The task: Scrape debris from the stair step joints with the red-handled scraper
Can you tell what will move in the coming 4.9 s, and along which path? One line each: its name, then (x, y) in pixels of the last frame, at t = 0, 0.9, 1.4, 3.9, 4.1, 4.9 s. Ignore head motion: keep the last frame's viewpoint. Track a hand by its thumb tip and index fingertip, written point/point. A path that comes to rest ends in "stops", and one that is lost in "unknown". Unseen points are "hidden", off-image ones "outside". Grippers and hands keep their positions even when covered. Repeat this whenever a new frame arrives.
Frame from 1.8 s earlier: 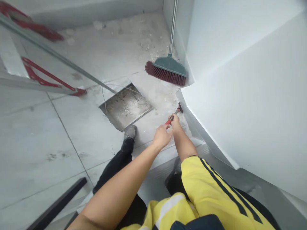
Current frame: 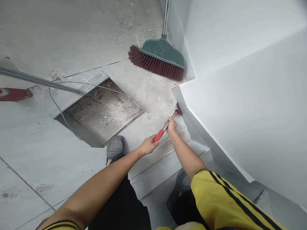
red-handled scraper: (166, 126) (169, 129) (165, 120) (164, 113) (167, 113) (171, 111)
left hand: (161, 142)/(160, 139) (164, 147)/(163, 145) (161, 131)/(161, 129) (160, 127)/(159, 127) (164, 131)/(164, 131) (166, 133)/(166, 131)
right hand: (168, 119)/(169, 120) (170, 124)/(171, 125) (166, 109)/(168, 111) (167, 103)/(168, 105) unknown

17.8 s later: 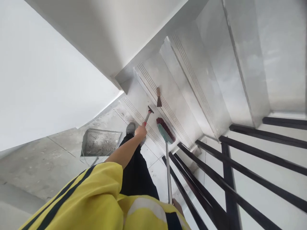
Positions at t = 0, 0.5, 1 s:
red-handled scraper: (147, 118) (127, 152) (98, 193)
left hand: (145, 129)/(144, 124) (124, 165)/(122, 165) (97, 208)/(94, 208)

